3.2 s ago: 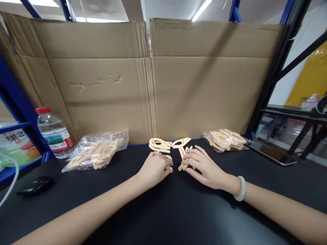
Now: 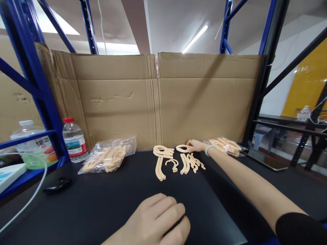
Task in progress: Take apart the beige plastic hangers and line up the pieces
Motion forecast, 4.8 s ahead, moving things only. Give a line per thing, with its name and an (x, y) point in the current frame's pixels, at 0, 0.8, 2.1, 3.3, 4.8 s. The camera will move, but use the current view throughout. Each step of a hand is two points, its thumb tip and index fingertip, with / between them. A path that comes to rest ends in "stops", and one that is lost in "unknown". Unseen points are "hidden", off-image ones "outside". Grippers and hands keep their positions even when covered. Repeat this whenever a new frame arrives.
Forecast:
beige folding plastic hanger: (184, 148) (173, 179) (168, 191) (159, 199) (169, 186)
beige hanger end piece: hidden hidden (190, 155) (197, 155) hidden
left hand: (180, 224)/(191, 227) (174, 189)/(173, 182) (169, 176)/(171, 187) (177, 176)/(176, 190) (173, 175)/(173, 180)
right hand: (186, 148)/(185, 146) (178, 174)/(173, 158) (182, 168)/(184, 168) (188, 163)/(186, 166) (178, 192)/(178, 193)

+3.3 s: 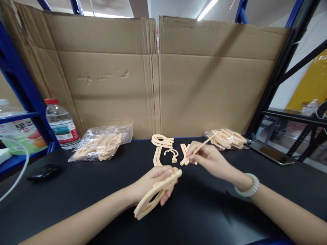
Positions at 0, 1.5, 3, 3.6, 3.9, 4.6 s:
beige folding plastic hanger: (156, 194) (167, 179) (158, 173) (158, 172) (163, 172) (170, 173)
left hand: (177, 169)/(174, 183) (172, 168)/(172, 173) (161, 161)/(162, 167) (162, 160)/(163, 166) (172, 177)/(169, 167) (168, 171)/(169, 157)
right hand: (190, 155)/(188, 158) (177, 186)/(177, 186) (188, 152)/(183, 155) (186, 158)/(181, 162) (184, 171)/(171, 171) (183, 164)/(176, 162)

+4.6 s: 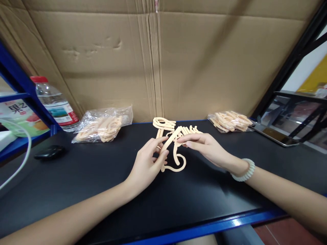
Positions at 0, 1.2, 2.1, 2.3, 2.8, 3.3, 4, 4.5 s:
beige folding plastic hanger: (171, 153) (169, 164) (156, 171) (154, 172) (159, 164) (162, 166) (171, 162) (172, 164)
beige hanger end piece: hidden (186, 158) (194, 130) (204, 121) (199, 134) stops
left hand: (169, 151)/(170, 138) (161, 159)/(167, 160) (164, 147)/(165, 152) (163, 142)/(162, 150) (154, 136)/(154, 143) (157, 138)/(156, 142) (172, 163)/(173, 165) (166, 162)/(169, 171)
right hand: (185, 144)/(177, 143) (179, 161)/(184, 168) (195, 131)/(192, 138) (203, 122)/(197, 123) (204, 133)/(193, 130) (178, 174)/(174, 171) (183, 159)/(182, 164) (180, 160)/(180, 167)

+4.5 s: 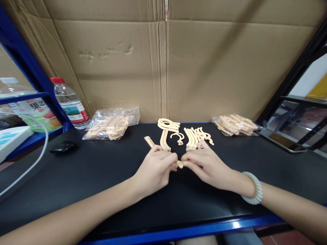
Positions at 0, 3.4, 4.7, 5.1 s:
left hand: (171, 161)/(174, 170) (164, 152)/(172, 149) (163, 146)/(168, 145) (162, 146)/(167, 144)
right hand: (185, 160)/(184, 167) (209, 137)/(204, 124) (184, 125)/(181, 121) (170, 121)/(171, 120)

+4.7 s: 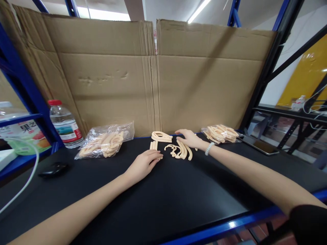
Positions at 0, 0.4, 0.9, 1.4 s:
beige folding plastic hanger: (161, 135) (161, 135) (180, 126) (196, 131)
left hand: (159, 159)/(163, 158) (158, 159)/(163, 157) (158, 159)/(163, 155) (178, 157)/(178, 157)
right hand: (177, 137)/(174, 134) (165, 135)/(166, 133) (185, 123)/(186, 125) (203, 129)/(206, 132)

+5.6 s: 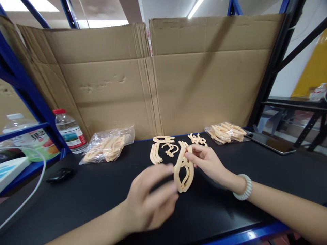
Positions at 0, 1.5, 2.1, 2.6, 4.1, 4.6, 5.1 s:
beige folding plastic hanger: (183, 170) (173, 169) (166, 175) (164, 184) (164, 182) (164, 173) (168, 173)
beige hanger end piece: hidden (187, 143) (184, 156) (187, 159) (190, 168) (198, 131) (198, 136)
left hand: (172, 187)/(166, 165) (168, 170)/(171, 164) (170, 172)/(175, 167) (183, 171)/(182, 177) (182, 171)/(179, 184) (173, 160)/(175, 156) (171, 158)/(173, 152)
right hand: (185, 154)/(189, 160) (186, 156)/(188, 155) (181, 163)/(184, 160) (181, 168)/(182, 170) (181, 168)/(180, 176) (202, 137)/(198, 130) (187, 150)/(183, 145)

